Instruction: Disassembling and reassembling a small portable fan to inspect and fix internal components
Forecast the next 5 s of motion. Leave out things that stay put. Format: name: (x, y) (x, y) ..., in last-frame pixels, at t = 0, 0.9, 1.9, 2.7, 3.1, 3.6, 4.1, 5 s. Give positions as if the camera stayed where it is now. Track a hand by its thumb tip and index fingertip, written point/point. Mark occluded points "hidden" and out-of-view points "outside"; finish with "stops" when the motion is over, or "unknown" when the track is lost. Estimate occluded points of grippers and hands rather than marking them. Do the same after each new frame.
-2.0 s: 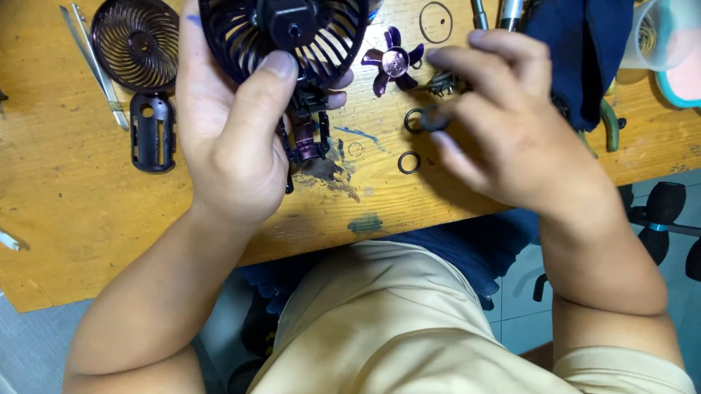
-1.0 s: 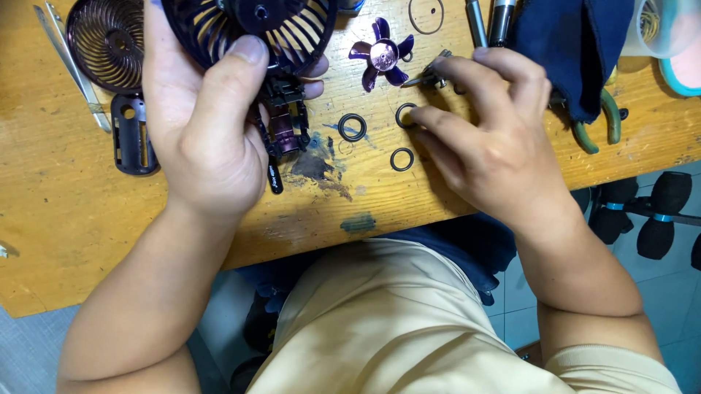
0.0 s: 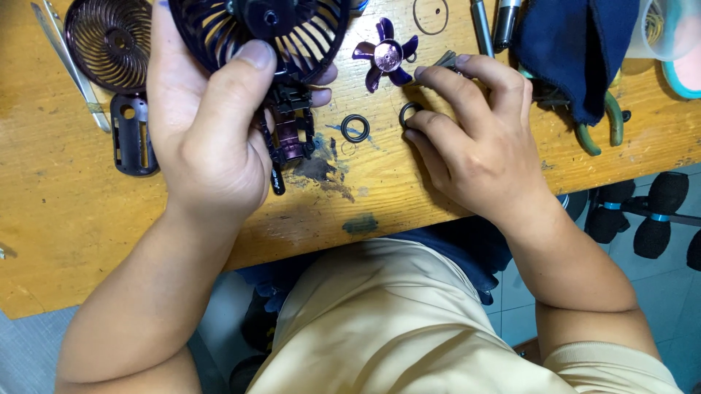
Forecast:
dark purple fan housing with handle: (272, 38) (274, 47) (282, 56) (307, 54) (335, 63) (356, 67) (346, 60) (349, 72)
thick black rubber O-ring: (355, 128) (355, 128) (367, 123) (412, 79) (401, 53) (389, 63) (386, 65) (366, 84)
thin black rubber O-ring: (411, 117) (407, 116) (370, 188) stops
left hand: (264, 46)/outside (263, 47)/outside (264, 46)/(247, 3) (263, 41)/outside (277, 56)/(292, 11) (326, 56)/outside (321, 58)/outside (369, 108)/outside
right hand: (405, 120)/(419, 114) (400, 121)/(415, 108) (366, 167)/(374, 159) (419, 76)/(414, 72) (418, 38)/(399, 28) (413, 48)/(397, 40) (406, 56)/(395, 48) (383, 75)/(381, 54)

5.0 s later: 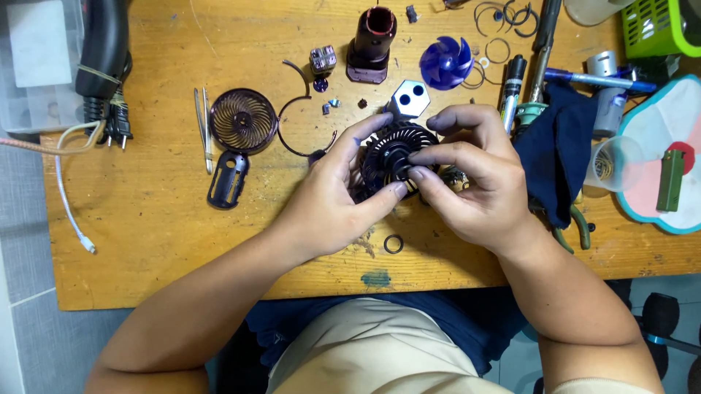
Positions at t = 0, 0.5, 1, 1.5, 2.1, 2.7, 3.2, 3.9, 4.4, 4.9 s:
dark purple fan housing with handle: (394, 162) (391, 163) (392, 163) (392, 160) (393, 162) (391, 165) (391, 169) (391, 183) stops
thick black rubber O-ring: (403, 171) (403, 167) (399, 170) (400, 166) (403, 174) (402, 173) (401, 176) (397, 190) stops
left hand: (404, 186)/(390, 113) (397, 180)/(387, 116) (394, 176)/(385, 117) (393, 174)/(384, 116) (396, 189)/(389, 117) (396, 187)/(394, 120) (401, 191)/(397, 126) (397, 202)/(396, 143) stops
right hand: (416, 167)/(416, 155) (421, 160)/(416, 149) (415, 175)/(414, 155) (409, 170)/(415, 160) (418, 168)/(422, 164) (414, 166)/(416, 157) (410, 170)/(410, 163) (402, 186)/(403, 176) (403, 186)/(404, 183) (401, 184)/(400, 175)

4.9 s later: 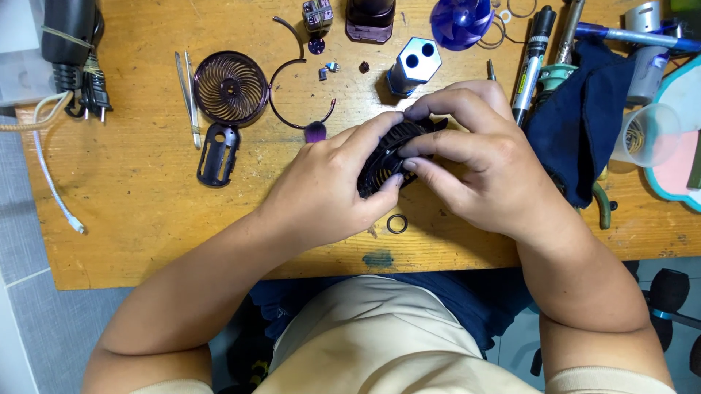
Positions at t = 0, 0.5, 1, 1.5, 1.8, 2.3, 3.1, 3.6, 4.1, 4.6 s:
dark purple fan housing with handle: (391, 156) (390, 156) (401, 142) (404, 130) (399, 132) (399, 134) (393, 134) stops
thick black rubber O-ring: (399, 165) (399, 166) (406, 153) (404, 145) (399, 146) (403, 139) (400, 143) (401, 142) (402, 146) (403, 147)
left hand: (396, 178)/(402, 115) (398, 182)/(384, 117) (403, 166)/(383, 133) (397, 150)/(390, 145) (392, 150)/(385, 153) (393, 151)/(378, 125) (394, 144)/(378, 90) (394, 148)/(373, 100) (397, 156)/(368, 106) (395, 158)/(380, 97)
right hand: (404, 159)/(403, 149) (410, 163)/(410, 153) (420, 149)/(421, 142) (418, 140)/(419, 133) (413, 142)/(414, 137) (417, 140)/(418, 133) (408, 152)/(425, 133) (411, 145)/(423, 139) (415, 144)/(421, 137) (418, 147)/(425, 147)

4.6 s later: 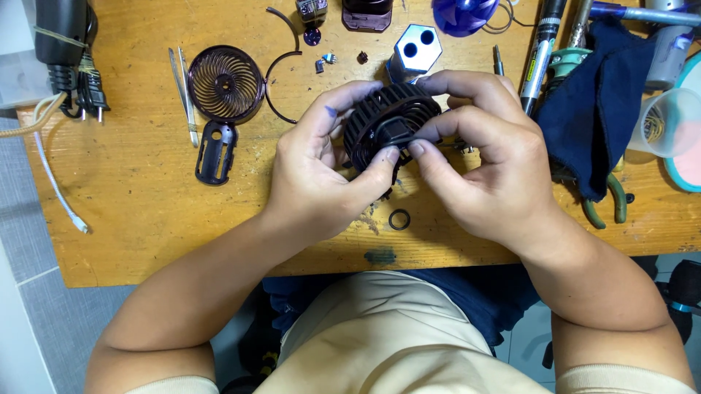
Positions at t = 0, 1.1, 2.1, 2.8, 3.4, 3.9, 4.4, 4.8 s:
left hand: (394, 152)/(376, 88) (394, 159)/(378, 94) (398, 166)/(386, 102) (393, 164)/(381, 101) (396, 167)/(386, 104) stops
right hand: (417, 141)/(424, 141) (415, 138)/(416, 127) (423, 140)/(428, 138) (417, 140)/(421, 131) (420, 143)/(422, 139) (420, 141)/(424, 138) (426, 142)/(431, 143) (426, 136)/(432, 137)

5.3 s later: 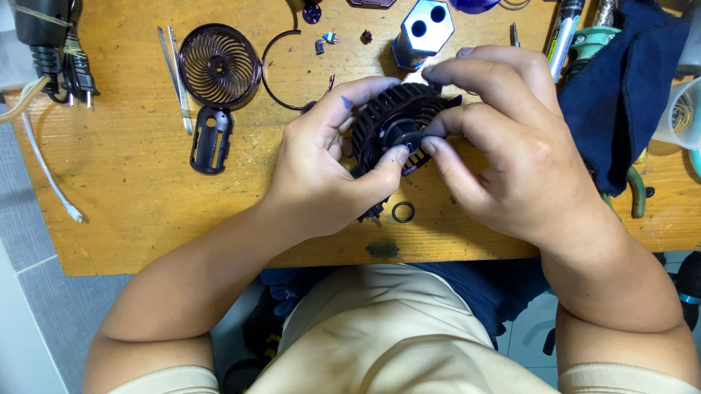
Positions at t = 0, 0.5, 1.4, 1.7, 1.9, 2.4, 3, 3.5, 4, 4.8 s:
thick black rubber O-ring: (410, 140) (406, 131) (408, 134) (407, 133) (405, 134) (405, 132) (409, 138) (408, 140) (412, 145) (398, 122)
left hand: (402, 153)/(393, 84) (401, 145)/(388, 75) (404, 149)/(383, 86) (403, 147)/(378, 91) (402, 145)/(379, 90) (401, 147)/(377, 88) (406, 157)/(384, 87) (404, 155)/(385, 83) (406, 164)/(390, 90) (398, 144)/(381, 77)
right hand: (427, 130)/(437, 126) (425, 125)/(422, 116) (425, 133)/(424, 132) (425, 137)/(430, 140) (425, 137)/(432, 141) (424, 124)/(422, 123) (427, 130)/(430, 128) (427, 132)/(430, 126) (435, 131)/(438, 131) (412, 143)/(419, 113)

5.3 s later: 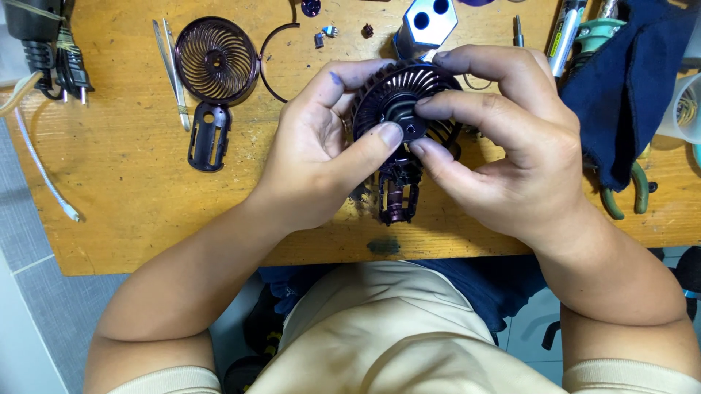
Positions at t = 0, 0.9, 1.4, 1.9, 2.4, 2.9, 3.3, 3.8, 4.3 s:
dark purple fan housing with handle: (404, 125) (406, 126) (417, 127) (414, 135) (414, 143) (412, 141) (411, 145) (413, 141) (407, 141)
thick black rubber O-ring: (404, 115) (407, 116) (426, 118) (426, 126) (428, 134) (425, 126) (417, 129) (426, 133) hidden
left hand: (392, 131)/(388, 70) (388, 126)/(395, 67) (400, 164)/(405, 57) (411, 169)/(410, 58) (412, 184)/(408, 68) (402, 181)/(398, 64) (400, 173)/(405, 65) (412, 191)/(408, 70) (414, 193)/(409, 75)
right hand: (415, 131)/(426, 104) (421, 127)/(424, 98) (430, 134)/(438, 92) (419, 142)/(431, 102) (426, 150)/(433, 109) (426, 144)/(438, 95) (436, 133)/(446, 90) (429, 145)/(442, 104) (428, 148)/(424, 132)

